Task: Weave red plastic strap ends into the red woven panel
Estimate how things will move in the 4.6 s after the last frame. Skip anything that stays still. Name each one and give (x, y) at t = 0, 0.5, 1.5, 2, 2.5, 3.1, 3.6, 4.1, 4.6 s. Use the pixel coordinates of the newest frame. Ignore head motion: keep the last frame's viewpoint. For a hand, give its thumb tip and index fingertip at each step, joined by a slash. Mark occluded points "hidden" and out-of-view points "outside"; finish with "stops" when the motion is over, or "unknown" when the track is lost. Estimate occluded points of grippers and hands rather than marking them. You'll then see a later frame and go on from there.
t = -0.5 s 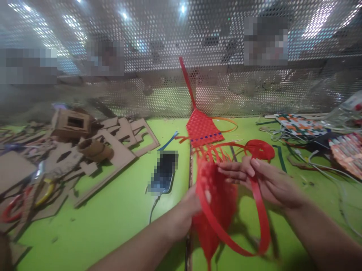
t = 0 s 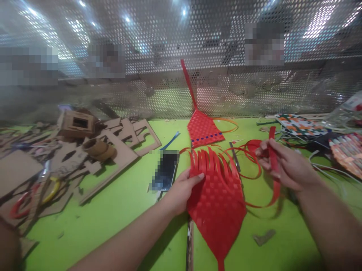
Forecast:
red woven panel with loose strap ends: (217, 199) (206, 180) (213, 189) (215, 191) (214, 191) (213, 193) (212, 193) (210, 190) (214, 192)
long red plastic strap: (275, 192) (266, 182) (253, 167) (253, 161) (251, 156) (264, 158) (259, 145) (261, 145) (271, 162)
left hand: (209, 174)/(206, 169) (200, 159)/(199, 152) (221, 193)/(213, 170) (226, 199)/(215, 174) (219, 194)/(211, 168) (195, 158)/(184, 149) (197, 154)/(199, 157) (200, 158)/(196, 145) (199, 164)/(194, 148)

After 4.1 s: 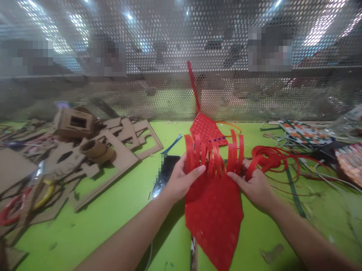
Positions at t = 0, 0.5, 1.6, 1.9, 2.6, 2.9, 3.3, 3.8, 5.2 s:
red woven panel with loose strap ends: (214, 199) (217, 199) (219, 205) (220, 205) (220, 204) (214, 203) (217, 205) (220, 206) (223, 203)
long red plastic strap: (269, 154) (278, 171) (283, 176) (284, 173) (287, 174) (279, 173) (281, 175) (290, 182) (290, 175)
left hand: (207, 166)/(201, 151) (203, 171)/(198, 153) (203, 179)/(196, 160) (203, 172)/(194, 156) (205, 168)/(199, 154) (196, 170)/(193, 151) (225, 198)/(219, 173) (233, 200)/(223, 173) (236, 203)/(231, 175)
right hand: (228, 173)/(227, 166) (225, 173)/(235, 177) (228, 172)/(231, 163) (230, 173)/(233, 163) (232, 167)/(232, 156) (227, 173)/(225, 160) (226, 175)/(223, 162) (231, 171)/(231, 160) (239, 181)/(230, 175)

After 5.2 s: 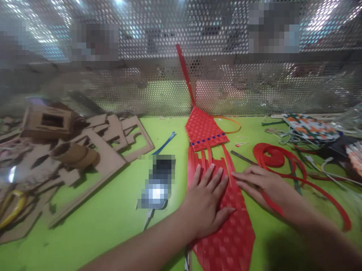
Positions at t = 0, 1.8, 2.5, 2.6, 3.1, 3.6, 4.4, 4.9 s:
left hand: (236, 211)/(230, 178) (237, 213)/(236, 185) (189, 221)/(195, 197) (186, 218)/(193, 196) (183, 208)/(190, 198) (204, 214)/(204, 190) (197, 217)/(205, 191) (194, 209)/(193, 195)
right hand: (240, 185)/(229, 177) (243, 176)/(237, 179) (238, 203)/(239, 191) (238, 201)/(237, 188) (237, 201)/(237, 197) (234, 208)/(223, 185) (231, 211)/(221, 189) (232, 210)/(223, 186)

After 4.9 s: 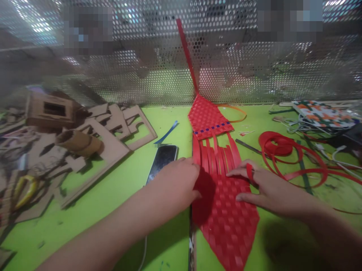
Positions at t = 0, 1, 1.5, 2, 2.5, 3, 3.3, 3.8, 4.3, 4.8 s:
long red plastic strap: (305, 172) (306, 180) (307, 184) (310, 185) (312, 185) (314, 185) (313, 185) (312, 185) (319, 182) (318, 176)
left hand: (198, 195)/(196, 182) (197, 196)/(204, 178) (197, 197)/(202, 179) (196, 197)/(203, 179) (194, 196)/(202, 181) (206, 192)/(206, 176) (214, 186)/(211, 180) (211, 185)/(218, 179) (213, 187)/(216, 179) (218, 189)/(224, 185)
right hand: (236, 196)/(227, 175) (236, 193)/(229, 173) (238, 193)/(235, 176) (238, 194)/(236, 177) (237, 194)/(236, 178) (239, 195)/(238, 181) (238, 196)/(239, 182) (238, 195)/(240, 182) (265, 156)/(245, 160) (251, 163)/(241, 175)

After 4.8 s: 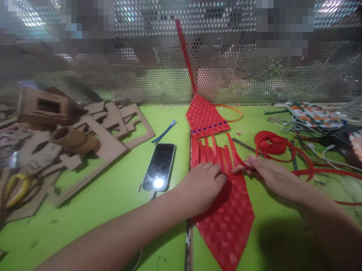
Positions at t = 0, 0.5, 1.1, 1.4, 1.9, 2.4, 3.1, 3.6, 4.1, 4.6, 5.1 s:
long red plastic strap: (308, 172) (324, 183) (311, 177) (308, 175) (309, 179) (311, 182) (308, 188) (310, 194) (315, 186) (321, 191) (325, 194)
left hand: (214, 186)/(221, 182) (232, 203)/(235, 181) (233, 204)/(237, 181) (233, 204)/(236, 181) (233, 204)/(236, 180) (223, 186)/(222, 173) (226, 187)/(227, 168) (225, 187)/(233, 166) (228, 188)/(225, 169) (227, 189)/(229, 172) (227, 188)/(228, 172)
right hand: (247, 160)/(237, 173) (252, 160)/(258, 168) (241, 166)/(241, 162) (238, 169)/(235, 165) (237, 169)/(236, 161) (238, 167)/(233, 167) (235, 164)/(236, 169) (237, 163)/(238, 170) (244, 162)/(240, 164) (245, 167)/(242, 167) (251, 167)/(246, 167)

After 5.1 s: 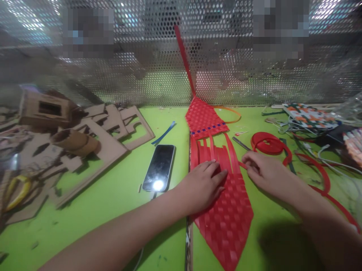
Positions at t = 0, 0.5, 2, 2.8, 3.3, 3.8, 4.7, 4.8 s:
long red plastic strap: (320, 192) (328, 192) (314, 191) (310, 189) (310, 191) (315, 188) (322, 190) (320, 189)
right hand: (248, 167)/(244, 167) (248, 162)/(241, 157) (238, 165)/(239, 161) (232, 166)/(237, 157) (235, 164)/(237, 152) (241, 165)/(239, 159) (241, 161)/(238, 161) (239, 161)/(236, 162)

